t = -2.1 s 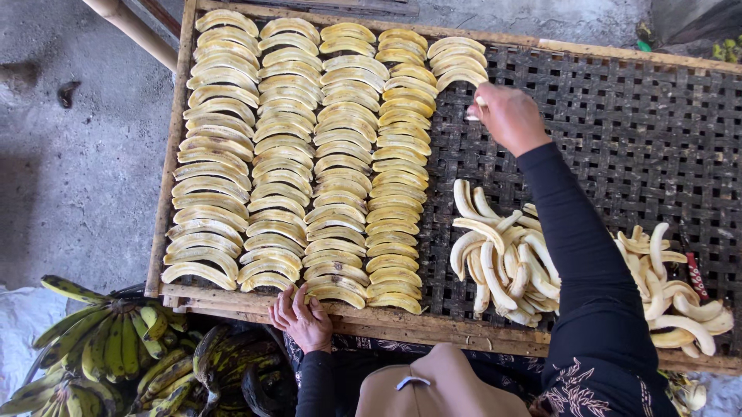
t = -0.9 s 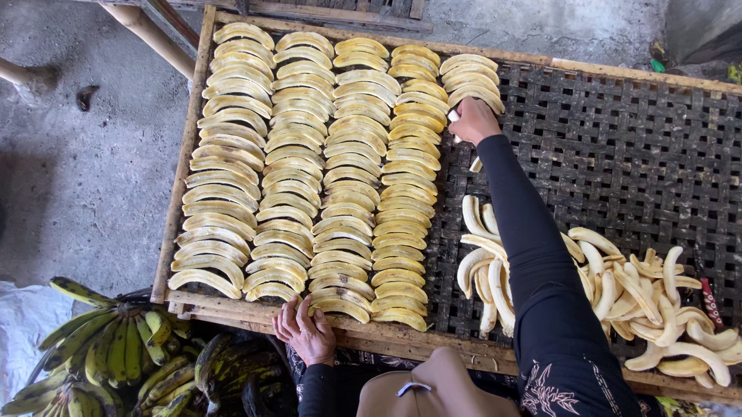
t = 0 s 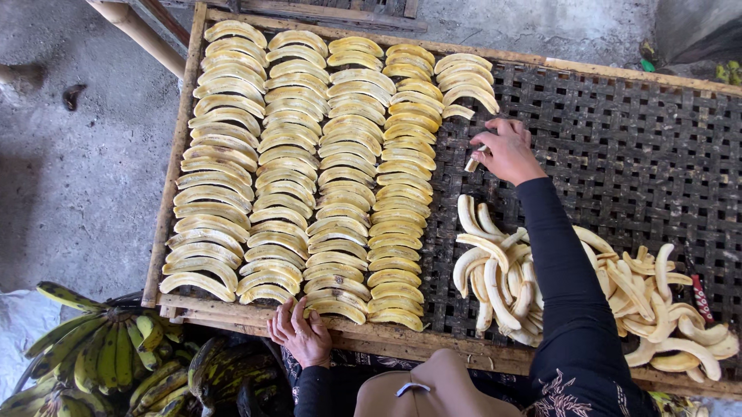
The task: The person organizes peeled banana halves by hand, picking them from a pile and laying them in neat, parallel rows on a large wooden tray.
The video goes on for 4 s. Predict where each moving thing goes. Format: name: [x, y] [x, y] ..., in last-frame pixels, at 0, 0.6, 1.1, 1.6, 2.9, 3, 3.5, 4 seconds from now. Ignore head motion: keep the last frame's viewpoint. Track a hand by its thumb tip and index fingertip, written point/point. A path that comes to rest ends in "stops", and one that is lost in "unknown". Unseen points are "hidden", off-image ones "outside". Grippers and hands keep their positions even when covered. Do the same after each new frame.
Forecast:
short broken banana piece: [475, 159] [471, 133] [480, 113] [481, 108] [500, 108] stops
left hand: [313, 310]/[302, 300] [312, 311]/[300, 301] [313, 310]/[301, 300] [311, 309]/[300, 299] [310, 306]/[298, 295] [311, 304]/[298, 293] [311, 302]/[302, 294] [471, 226]/[452, 207]
right hand: [475, 158]/[477, 146] [482, 131]/[485, 128] [496, 110]/[496, 109] [492, 108]/[493, 106] [537, 267]/[537, 258] [565, 293]/[566, 285] [600, 362]/[606, 359] [587, 357]/[594, 355]

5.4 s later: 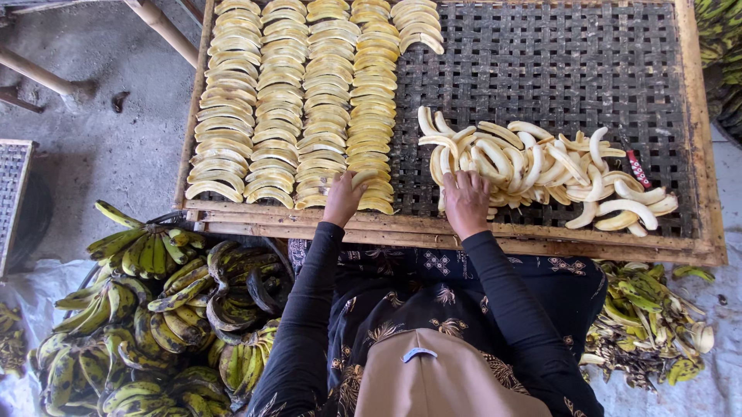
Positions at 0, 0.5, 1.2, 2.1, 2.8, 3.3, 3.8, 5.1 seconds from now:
slender peeled banana half: [442, 141] [442, 141] [428, 151] [336, 147] [340, 158] stops
curved peeled banana half: [425, 123] [425, 123] [425, 123] [425, 123] [428, 124] [432, 139] hidden [319, 154]
left hand: [365, 185]/[355, 174] [428, 154]/[419, 150] [421, 144]/[409, 133] [347, 159]/[329, 151] [429, 161]/[436, 133] [428, 151]/[430, 131] [376, 144]/[353, 129] [442, 153]/[430, 139]
right hand: [448, 187]/[449, 177] [462, 194]/[466, 184] [484, 201]/[489, 187] [519, 241]/[522, 236] stops

